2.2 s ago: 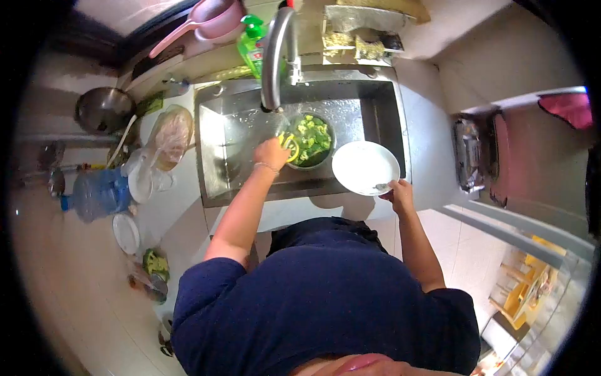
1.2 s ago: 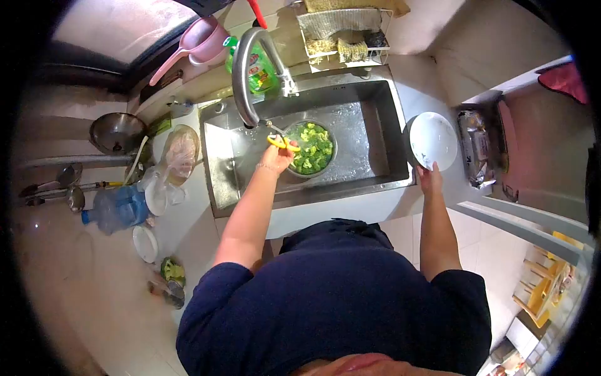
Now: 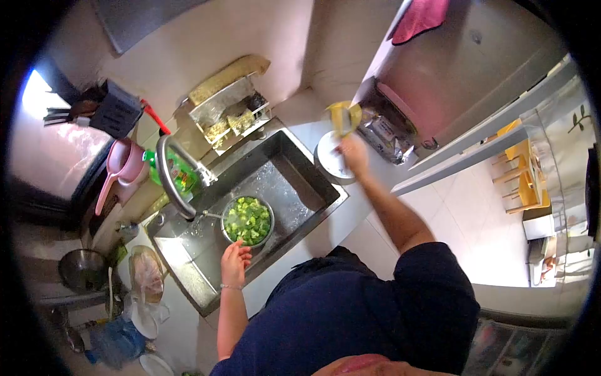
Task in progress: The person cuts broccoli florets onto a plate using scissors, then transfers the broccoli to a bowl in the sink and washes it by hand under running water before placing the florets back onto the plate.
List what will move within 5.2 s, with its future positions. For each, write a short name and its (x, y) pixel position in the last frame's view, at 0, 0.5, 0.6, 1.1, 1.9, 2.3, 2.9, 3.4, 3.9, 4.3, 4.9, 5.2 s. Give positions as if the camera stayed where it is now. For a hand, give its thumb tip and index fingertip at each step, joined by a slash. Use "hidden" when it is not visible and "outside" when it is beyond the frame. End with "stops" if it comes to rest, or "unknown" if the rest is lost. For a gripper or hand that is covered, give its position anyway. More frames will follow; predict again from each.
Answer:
yellow-handled scissors: (342, 124) (466, 45) (465, 47) (464, 53) (464, 53) (464, 53) (464, 53) (464, 53) (464, 53) (464, 53) (464, 53) hidden
white plate: (336, 155) (336, 155) (336, 155) (336, 155) (257, 222) (216, 239) (209, 244) (235, 228) (326, 153) (331, 151) (324, 152) (324, 152)
left hand: (236, 245)/(242, 242) (275, 235)/(279, 232) (280, 234)/(283, 231) (276, 243)/(278, 240) (234, 271)/(238, 267) (206, 259)/(208, 256) (202, 261)/(201, 259) (222, 238)/(226, 233) (238, 253)/(224, 246) (251, 233)/(229, 214) (245, 232)/(236, 218) (244, 234)/(236, 219)
right hand: (341, 143)/(338, 143) (465, 52)/(461, 56) (463, 55)/(457, 58) (387, 132)/(388, 129) (277, 215)/(277, 212) (232, 227)/(232, 223) (214, 175)/(210, 167) (247, 212)/(240, 197) (340, 172)/(342, 161) (339, 169)/(342, 163) (251, 225)/(241, 209) (257, 227)/(253, 216)

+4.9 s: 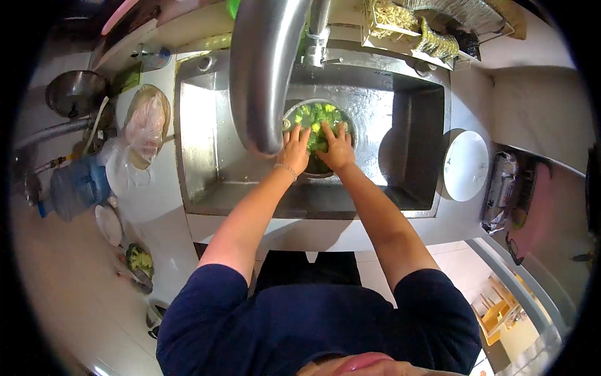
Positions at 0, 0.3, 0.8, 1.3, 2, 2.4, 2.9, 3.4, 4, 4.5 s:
left hand: (306, 153)/(310, 128) (303, 151)/(307, 127) (310, 148)/(301, 126) (309, 151)/(314, 123) (313, 161)/(319, 130) (305, 157)/(311, 132) (312, 135)/(308, 129) (305, 143)/(312, 123) (316, 158)/(310, 131) (305, 145)/(305, 130)
right hand: (321, 152)/(325, 124) (321, 151)/(326, 134) (321, 142)/(329, 129) (321, 151)/(327, 125) (333, 151)/(333, 146) (331, 184)/(336, 172) (352, 162)/(360, 167) (317, 149)/(320, 126) (318, 156)/(327, 126) (318, 151)/(324, 137)

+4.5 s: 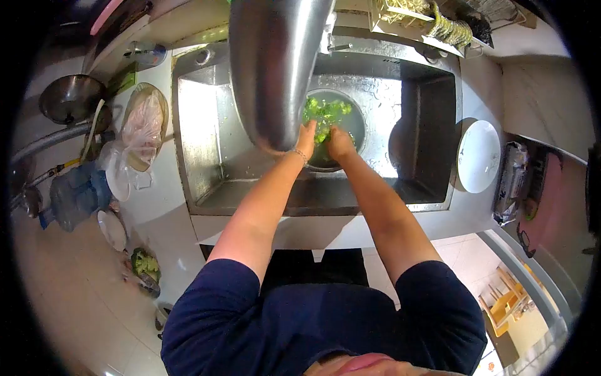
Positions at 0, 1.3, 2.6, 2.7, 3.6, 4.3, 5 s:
cut broccoli florets: (324, 120) (323, 129) (317, 119) (317, 119) (321, 114) (323, 150) (322, 137)
left hand: (312, 138)/(312, 123) (318, 134)/(317, 118) (308, 169)/(314, 145) (311, 159)/(317, 144) (315, 141)/(315, 128) (318, 131)/(316, 111) (316, 163)/(320, 124)
right hand: (326, 143)/(332, 129) (327, 136)/(331, 115) (325, 139)/(330, 111) (322, 140)/(326, 114) (321, 136)/(328, 120) (322, 123)/(327, 117) (329, 160)/(331, 126)

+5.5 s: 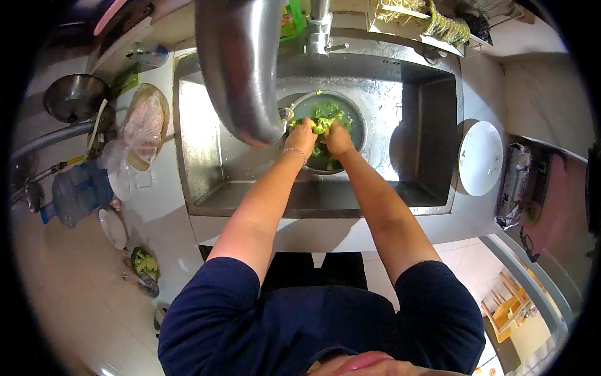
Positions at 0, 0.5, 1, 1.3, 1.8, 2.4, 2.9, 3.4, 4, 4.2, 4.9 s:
cut broccoli florets: (322, 125) (324, 124) (324, 125) (326, 136) (321, 135) (325, 142) (325, 132) (325, 123) (325, 119) (325, 141) (326, 128)
left hand: (313, 135)/(308, 125) (314, 152)/(317, 118) (312, 143)/(310, 118) (309, 158)/(316, 123) (318, 144)/(310, 132) (313, 143)/(321, 119) (313, 123)/(311, 124) (310, 147)/(312, 119) (315, 143)/(317, 111) (309, 144)/(315, 118) (320, 145)/(313, 116)
right hand: (325, 133)/(332, 124) (325, 154)/(334, 114) (324, 139)/(335, 113) (322, 161)/(335, 124) (323, 131)/(332, 127) (324, 134)/(335, 120) (331, 116)/(329, 122) (317, 143)/(327, 128) (325, 134)/(341, 111) (321, 143)/(319, 112) (325, 149)/(337, 117)

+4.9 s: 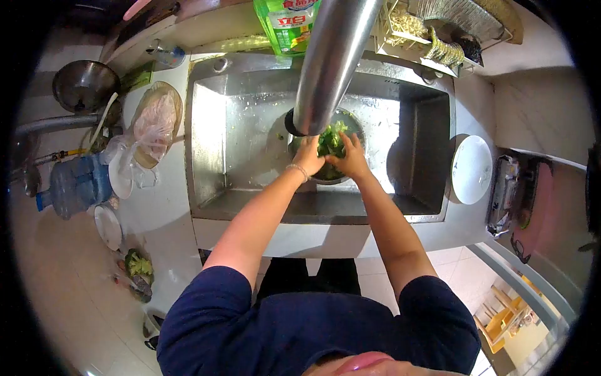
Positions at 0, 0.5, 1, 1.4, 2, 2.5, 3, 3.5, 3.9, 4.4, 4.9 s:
white plate: (471, 169) (471, 169) (471, 169) (471, 169) (471, 169) (471, 169) (471, 169) (471, 169) (471, 168) (430, 164) (361, 161)
cut broccoli florets: (332, 140) (329, 139) (324, 148) (327, 149) (329, 136) (327, 135) (330, 140) (331, 147) (337, 146) (337, 146) (380, 161)
left hand: (325, 156)/(320, 128) (324, 151)/(322, 142) (318, 160)/(315, 132) (313, 160)/(323, 138) (326, 165)/(313, 131) (317, 156)/(321, 135) (320, 155)/(325, 137) (319, 176)/(315, 153) (342, 168)/(330, 124) (332, 150)/(331, 137) (379, 179)/(387, 143)
right hand: (329, 159)/(341, 131) (333, 142)/(338, 137) (327, 150)/(327, 131) (322, 166)/(338, 133) (335, 148)/(352, 130) (332, 152)/(338, 137) (343, 151)/(342, 134) (455, 197)/(445, 196) (462, 193)/(465, 188) (439, 194)/(441, 188) (390, 187)/(392, 175)

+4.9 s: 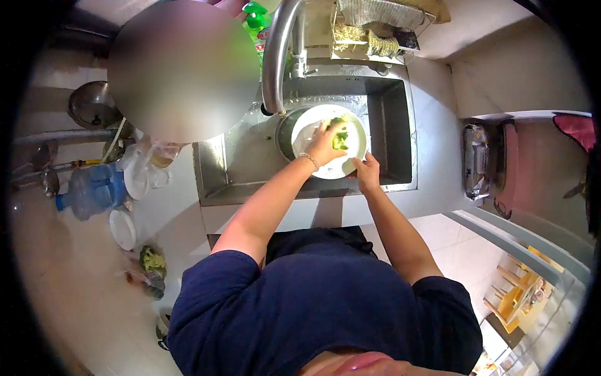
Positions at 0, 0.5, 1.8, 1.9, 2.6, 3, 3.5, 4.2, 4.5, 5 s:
white plate: (329, 142) (350, 139) (325, 139) (325, 138) (364, 145) (363, 143) (331, 143) (373, 147) stops
cut broccoli florets: (338, 136) (357, 138) (341, 135) (340, 137) (365, 146) (364, 144) (343, 143) (372, 147) stops
left hand: (341, 151)/(342, 123) (305, 146)/(290, 128) (338, 156)/(349, 127) (335, 157)/(346, 128) (326, 137)/(316, 121) (308, 130)/(309, 128) (345, 143)/(345, 125) (309, 153)/(300, 134) (317, 138)/(303, 135) (323, 127)/(324, 130)
right hand: (355, 159)/(355, 150) (372, 160)/(372, 153) (350, 157)/(349, 150) (349, 156)/(349, 149) (382, 164)/(382, 158) (380, 162)/(380, 156) (354, 162)/(354, 154) (389, 168)/(389, 162) stops

